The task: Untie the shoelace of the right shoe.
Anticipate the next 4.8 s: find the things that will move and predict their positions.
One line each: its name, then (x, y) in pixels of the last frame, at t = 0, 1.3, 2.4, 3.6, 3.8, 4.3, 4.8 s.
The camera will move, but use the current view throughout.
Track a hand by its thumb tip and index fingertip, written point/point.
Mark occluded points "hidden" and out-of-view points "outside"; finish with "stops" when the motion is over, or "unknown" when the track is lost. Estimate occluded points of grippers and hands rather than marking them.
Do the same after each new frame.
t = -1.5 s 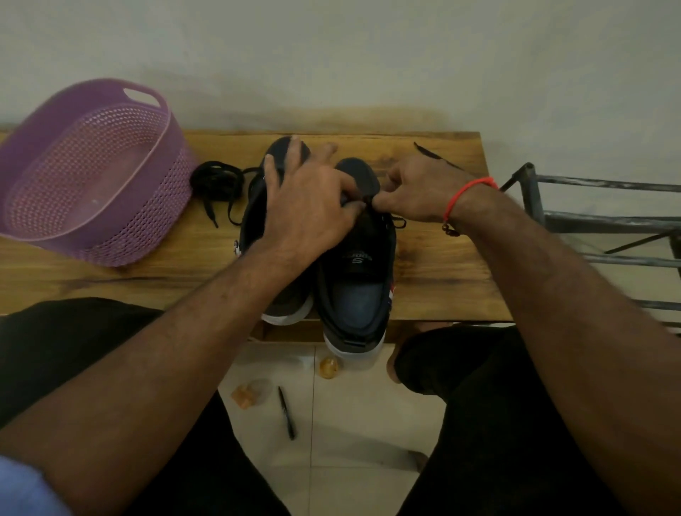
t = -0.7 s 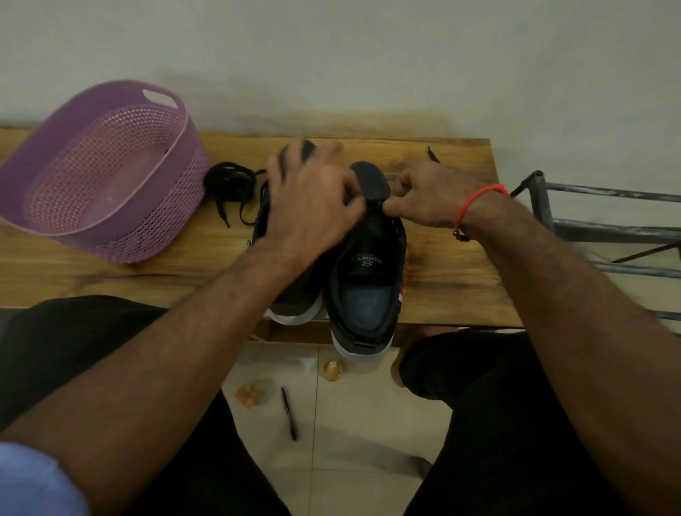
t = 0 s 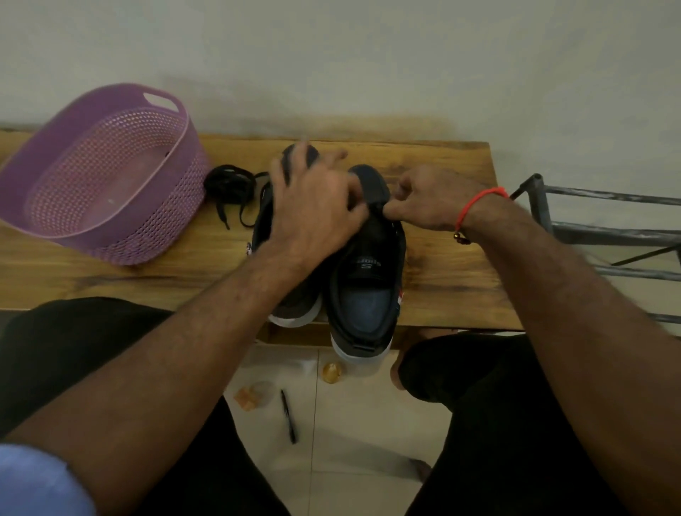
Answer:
flat black shoelace: (378, 211) (375, 213) (340, 211) (368, 201) (396, 186) (375, 196) (355, 207)
left hand: (362, 207)/(354, 200) (346, 213)/(344, 178) (329, 212)/(324, 169) stops
right hand: (377, 208)/(393, 213) (385, 213)/(393, 202) (342, 223)/(348, 201) (385, 177)/(394, 185) (405, 172)/(423, 157) (382, 175)/(394, 183) (357, 203)/(362, 204)

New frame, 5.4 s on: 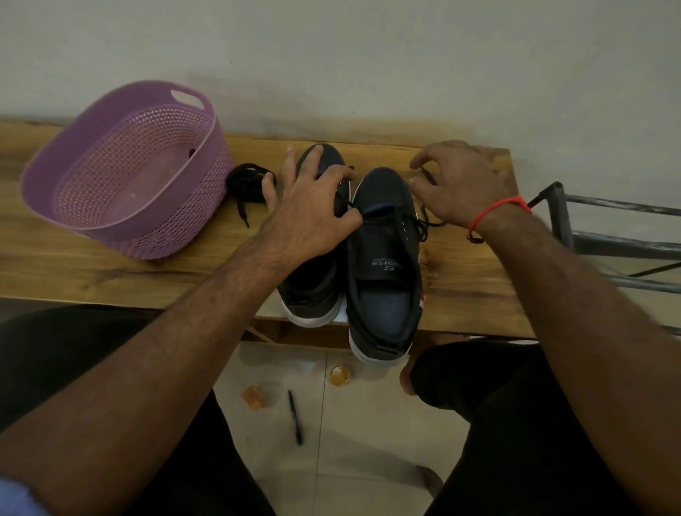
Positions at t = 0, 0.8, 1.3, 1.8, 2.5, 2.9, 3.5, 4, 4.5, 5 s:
flat black shoelace: (424, 207) (379, 212) (370, 209) (371, 211) (377, 207) (371, 208) (409, 175) (424, 180) (423, 189) (426, 191)
left hand: (356, 212)/(354, 171) (367, 206)/(357, 169) (351, 207)/(350, 161) (353, 206)/(351, 162) (353, 206)/(350, 161) (356, 207)/(353, 163) (354, 206)/(350, 164) (354, 208)/(352, 165) (369, 209)/(406, 177) (408, 215)/(406, 204)
right hand: (412, 177)/(408, 167) (367, 219)/(369, 206) (373, 212)/(381, 185) (366, 217)/(370, 202) (382, 203)/(387, 202) (369, 217)/(371, 191) (398, 183)/(404, 141) (419, 141)/(450, 111) (422, 203)/(431, 216) (424, 212)/(428, 221)

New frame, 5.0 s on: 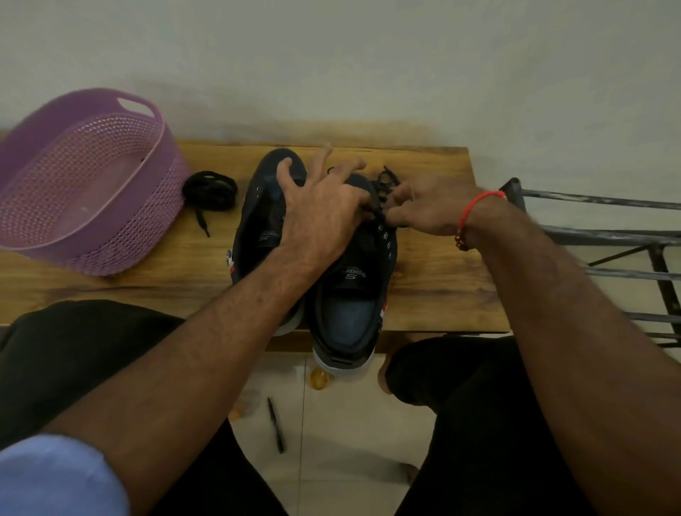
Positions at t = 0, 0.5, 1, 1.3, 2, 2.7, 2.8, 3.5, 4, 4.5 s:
flat black shoelace: (383, 194) (367, 164) (337, 148) (352, 161) (288, 146) (366, 212) (368, 223) (353, 185) (354, 126) (340, 148)
left hand: (367, 218)/(365, 207) (358, 119)/(355, 115) (264, 119)/(255, 108) (359, 177)/(353, 165) (243, 71)/(258, 71) (325, 119)/(337, 120) (319, 115)/(331, 118) (305, 119)/(323, 131) (316, 134)/(332, 147) (323, 123)/(335, 104)
right hand: (381, 215)/(385, 224) (352, 159)/(347, 154) (360, 103)/(361, 110) (335, 122)/(331, 118) (350, 160)/(349, 178) (326, 188)/(308, 145) (321, 210)/(315, 192) (330, 150)/(332, 156) (446, 91)/(438, 96) (306, 186)/(305, 148)

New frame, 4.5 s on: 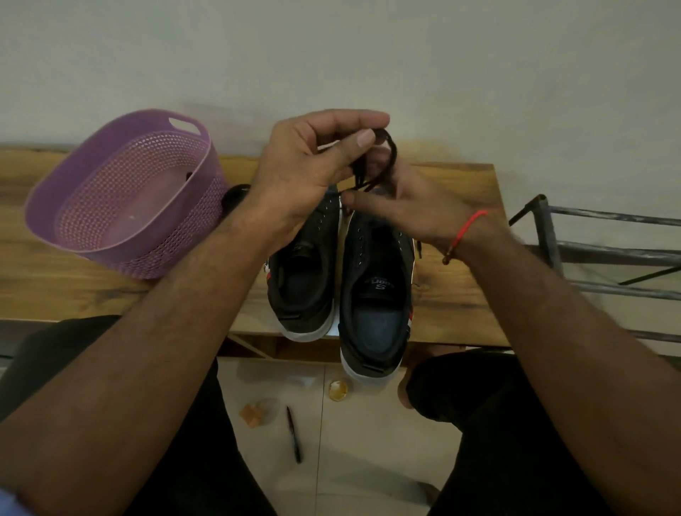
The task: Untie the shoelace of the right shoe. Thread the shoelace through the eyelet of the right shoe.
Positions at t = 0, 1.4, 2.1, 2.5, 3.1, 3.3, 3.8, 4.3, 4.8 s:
flat black shoelace: (375, 165) (362, 139) (348, 178) (237, 217) (242, 253) stops
thick round black shoelace: hidden hidden (186, 185) (186, 185) (186, 185) (186, 185) (193, 207) (156, 117) (328, 172)
left hand: (363, 142)/(375, 125) (318, 113)/(328, 140) (341, 138)/(362, 174) (234, 199)/(245, 199) (124, 160)/(133, 138) (80, 187)/(96, 155) (89, 199)/(99, 157) (77, 137)/(90, 113) (274, 199)/(270, 164)
right hand: (342, 200)/(341, 164) (415, 131)/(382, 119) (345, 191)/(334, 176) (322, 180)/(300, 152) (254, 196)/(232, 181) (176, 163)/(164, 154) (188, 184)/(185, 173) (163, 109)/(154, 92) (321, 179)/(319, 169)

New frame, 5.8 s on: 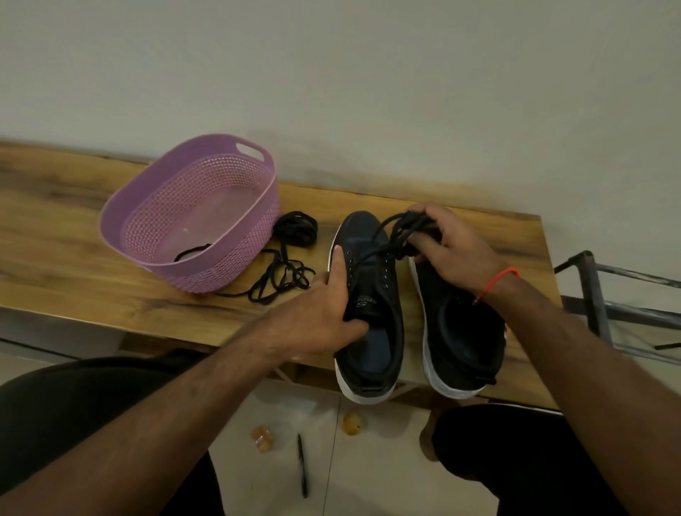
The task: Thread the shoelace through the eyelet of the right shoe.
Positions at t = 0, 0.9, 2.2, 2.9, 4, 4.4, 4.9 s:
thick round black shoelace: (408, 232) (354, 219) (383, 199) (393, 215) (406, 203) (397, 233) (379, 227)
left hand: (368, 326)/(344, 237) (319, 202)/(323, 204) (331, 204)/(341, 197) (344, 226)/(355, 219) (308, 213)/(313, 218) (315, 235)/(333, 230) (342, 240)/(344, 235)
right hand: (408, 234)/(400, 219) (392, 200)/(386, 234) (424, 175)/(427, 160) (381, 226)/(403, 179) (468, 163)/(451, 182) (409, 211)/(417, 175) (382, 206)/(382, 234)

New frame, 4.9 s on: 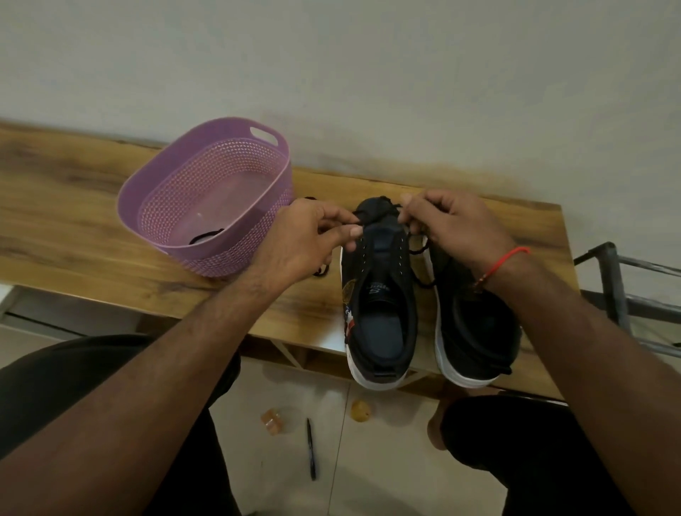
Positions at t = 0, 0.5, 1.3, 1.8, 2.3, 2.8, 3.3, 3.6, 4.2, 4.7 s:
black sneaker with white sole: (378, 293) (378, 293) (380, 291) (379, 306) (377, 315) stops
thick round black shoelace: (396, 213) (399, 209) (400, 214) (381, 227) (385, 223) (385, 223) (381, 223) (363, 224) stops
left hand: (357, 226)/(359, 220) (357, 218)/(358, 223) (385, 222)/(361, 204) (349, 258)/(344, 226) (343, 271)/(344, 227) (347, 252)/(354, 244) (353, 246)/(352, 251) (352, 201)/(349, 199) (361, 250)/(362, 232) (358, 244)/(358, 243)
right hand: (399, 191)/(398, 220) (404, 193)/(409, 197) (401, 204)/(403, 204) (372, 243)/(372, 241) (362, 259)/(362, 256) (362, 256)/(365, 251) (367, 254)/(365, 245) (352, 246)/(353, 245) (358, 246)/(363, 247) (345, 252)/(350, 237)

